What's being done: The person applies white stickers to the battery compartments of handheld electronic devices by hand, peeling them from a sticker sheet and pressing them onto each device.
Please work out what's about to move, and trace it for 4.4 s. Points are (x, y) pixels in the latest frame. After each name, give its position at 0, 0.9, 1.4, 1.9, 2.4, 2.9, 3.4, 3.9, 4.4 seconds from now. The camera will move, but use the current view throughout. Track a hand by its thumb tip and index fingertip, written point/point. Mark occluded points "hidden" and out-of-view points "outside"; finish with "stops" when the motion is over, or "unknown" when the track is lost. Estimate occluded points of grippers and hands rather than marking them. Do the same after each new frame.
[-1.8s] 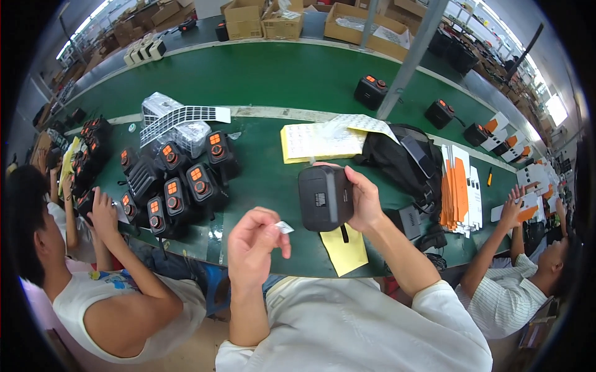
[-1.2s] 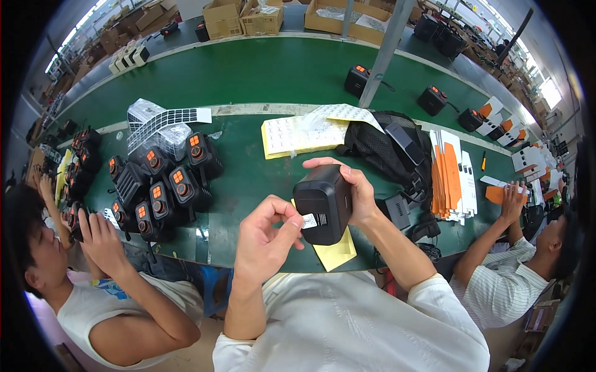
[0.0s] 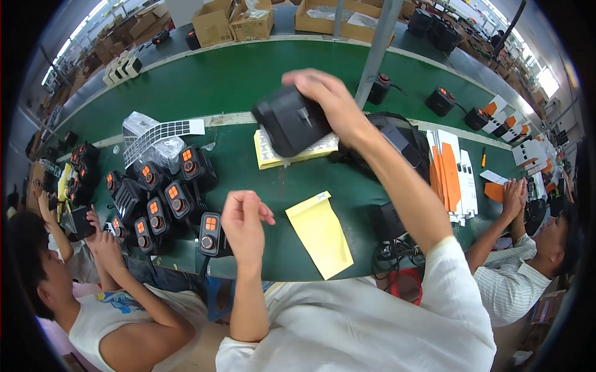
black speaker with orange buttons: (292, 121) (308, 83) stops
black speaker with orange buttons: (213, 234) (213, 234) (213, 234) (213, 234) (213, 234) (213, 234) (213, 234) (221, 232) (302, 212)
yellow backing sheet: (320, 234) (320, 234) (327, 249) (314, 244) (313, 241) (292, 256) (268, 96) (335, 89) (335, 89)
small white sticker: (322, 195) (322, 195) (313, 214) (290, 208) (296, 204) (285, 202) (230, 251) (213, 268) (269, 254)
left hand: (249, 193)/(257, 199) (303, 208)/(303, 199) (305, 218)/(298, 213) (295, 213)/(283, 202) (290, 223)/(279, 209) (278, 209)/(277, 205) (228, 255)/(224, 257) (208, 268)/(204, 271) (263, 252)/(259, 250)
right hand: (296, 83)/(286, 79) (307, 187)/(298, 164) (315, 213)/(311, 210) (299, 206)/(295, 207) (298, 212)/(296, 205) (294, 212)/(282, 203) (283, 66)/(283, 51) (220, 238)/(238, 205) (330, 176)/(301, 176)

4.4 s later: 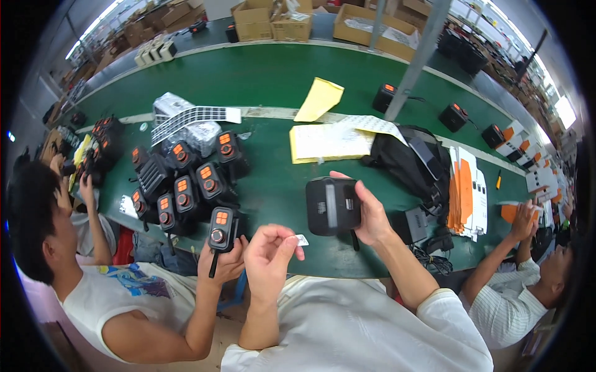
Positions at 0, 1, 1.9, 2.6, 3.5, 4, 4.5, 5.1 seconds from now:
black speaker with orange buttons: (332, 206) (355, 209) (357, 205) (329, 75) (372, 82) stops
sheet of white stickers: (374, 126) (374, 126) (374, 126) (374, 126) (348, 156) (337, 196) (336, 234) (343, 238)
small white sticker: (301, 240) (338, 227) (337, 227) hidden hidden hidden hidden hidden
left hand: (293, 240)/(289, 237) (333, 222)/(331, 222) (331, 224)/(324, 224) (310, 211)/(314, 212) (328, 175)/(293, 148) (316, 202)/(290, 170) (315, 234)/(305, 211) (313, 230)/(308, 224)
right hand: (361, 175)/(331, 174) (378, 173)/(339, 169) (370, 177)/(337, 169) (312, 80)/(325, 66) (374, 173)/(365, 141) (370, 195)/(357, 169) (331, 245)/(323, 209) (327, 242)/(325, 223)

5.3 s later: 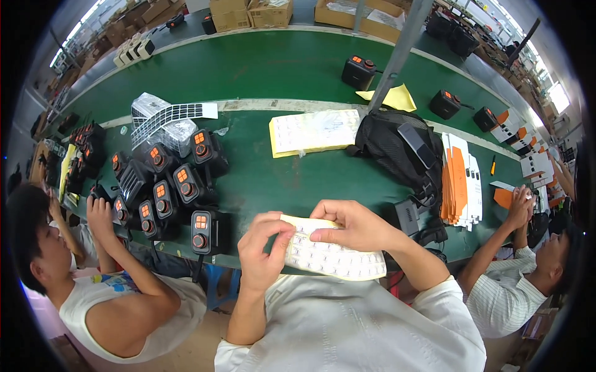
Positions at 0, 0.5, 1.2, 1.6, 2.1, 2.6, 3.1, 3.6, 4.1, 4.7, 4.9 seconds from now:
black speaker with orange buttons: (208, 232) (208, 232) (237, 227) (343, 220) (351, 215) (348, 215) (349, 216) (350, 216) (355, 240) (346, 244) (355, 220)
sheet of white stickers: (332, 249) (316, 203) stops
small white sticker: hidden (283, 289) (280, 288) (310, 242) (336, 229) (334, 229) (334, 232) (322, 223) (311, 215) (313, 208) (302, 228)
left hand: (291, 232)/(287, 226) (279, 289)/(272, 286) (269, 287)/(264, 283) (300, 239)/(300, 233) (330, 228)/(329, 226) (328, 228)/(326, 229) (330, 232)/(323, 229) (325, 235)/(307, 215) (303, 212)/(299, 203) (300, 212)/(298, 209) (294, 226)/(295, 231)
right hand: (311, 241)/(311, 226) (239, 239)/(252, 198) (244, 223)/(251, 197) (369, 184)/(330, 185) (378, 179)/(335, 175) (374, 179)/(333, 175) (374, 184)/(336, 173) (370, 185)/(330, 169) (388, 212)/(327, 207) (371, 230)/(325, 206) (381, 187)/(331, 189)

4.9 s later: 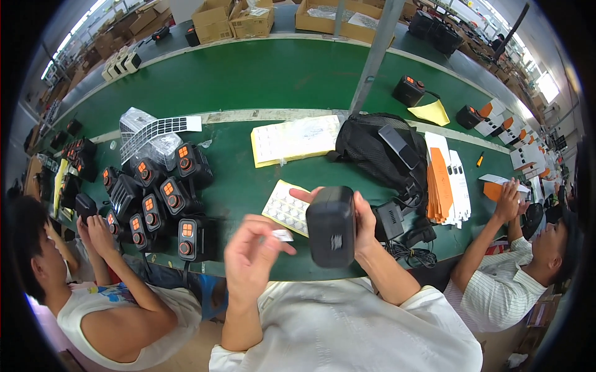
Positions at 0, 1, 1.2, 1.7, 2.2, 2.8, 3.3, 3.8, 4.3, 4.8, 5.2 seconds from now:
black speaker with orange buttons: (332, 226) (322, 222) (320, 217) (287, 86) (300, 80) (352, 86) stops
sheet of white stickers: (293, 209) (293, 209) (293, 209) (293, 209) (293, 209) (324, 220) (339, 230) (341, 245) (335, 250) (329, 229) (304, 229)
small white sticker: (282, 235) (312, 237) (311, 240) (283, 100) hidden hidden hidden hidden hidden hidden hidden
small white sticker: hidden hidden hidden hidden hidden hidden hidden hidden (295, 219) (266, 238) (243, 249)
left hand: (275, 233)/(276, 238) (309, 236)/(302, 240) (304, 231)/(292, 224) (273, 202)/(266, 197) (290, 205)/(275, 195) (294, 196)/(287, 186) (294, 209)/(288, 189) (295, 231)/(290, 223) (288, 226)/(290, 219) (265, 240)/(257, 239) (240, 251)/(230, 239)
right hand: (361, 192)/(312, 196) (359, 187)/(312, 187) (353, 183)/(307, 179) (298, 64)/(294, 75) (292, 82)/(303, 62) (304, 206)/(314, 188) (313, 212)/(317, 199) (309, 239)/(313, 221) (301, 227)/(305, 231) (297, 213)/(300, 202) (203, 211)/(237, 165)

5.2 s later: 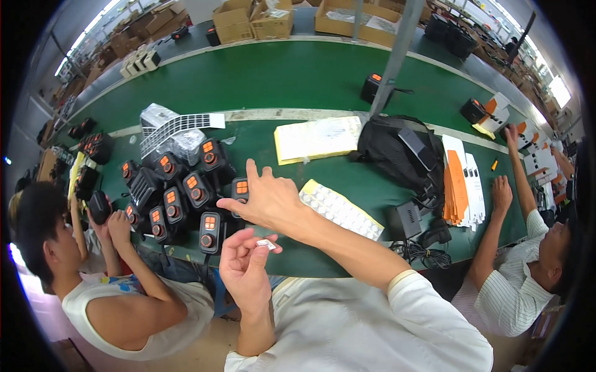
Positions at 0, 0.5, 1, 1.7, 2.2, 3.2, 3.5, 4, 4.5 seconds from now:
black speaker with orange buttons: (242, 193) (291, 195) (340, 208) (345, 209) (347, 208) (365, 169) (334, 84) (334, 80) (371, 85)
small white sticker: (265, 244) (253, 233) (324, 222) (328, 223) (331, 222) (330, 200) hidden hidden hidden
left hand: (263, 245)/(253, 234) (246, 234)/(246, 228) (315, 218)/(316, 221) (322, 219)/(320, 221) (325, 221)/(321, 221) (304, 186)/(308, 186) (299, 185)/(303, 185) (316, 201)/(310, 190) (315, 209)/(316, 188)
right hand: (225, 207)/(259, 163) (307, 187)/(297, 179) (368, 175)/(330, 179) (373, 177)/(332, 179) (376, 177)/(335, 177) (380, 138)/(344, 135) (331, 59)/(332, 69) (318, 79)/(330, 63) (345, 200)/(344, 201)

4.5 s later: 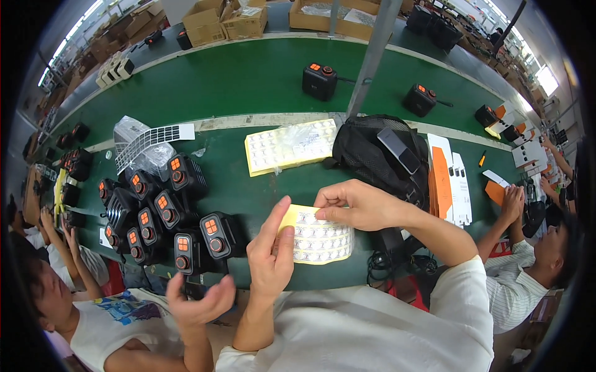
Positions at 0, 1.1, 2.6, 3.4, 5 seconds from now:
black speaker with orange buttons: (222, 235) (222, 235) (243, 228) (303, 229) (297, 211)
sheet of white stickers: (317, 235) (323, 252) (304, 266) stops
small white sticker: hidden hidden (209, 270) (289, 246) (286, 233)
left hand: (287, 228)/(286, 206) (287, 237)/(288, 234) (201, 275)/(207, 272) (282, 247)/(281, 248) (274, 223)/(264, 220)
right hand: (318, 218)/(318, 217) (301, 226)/(302, 234) (251, 220)/(252, 196) (329, 192)/(294, 194) (320, 169)/(291, 159)

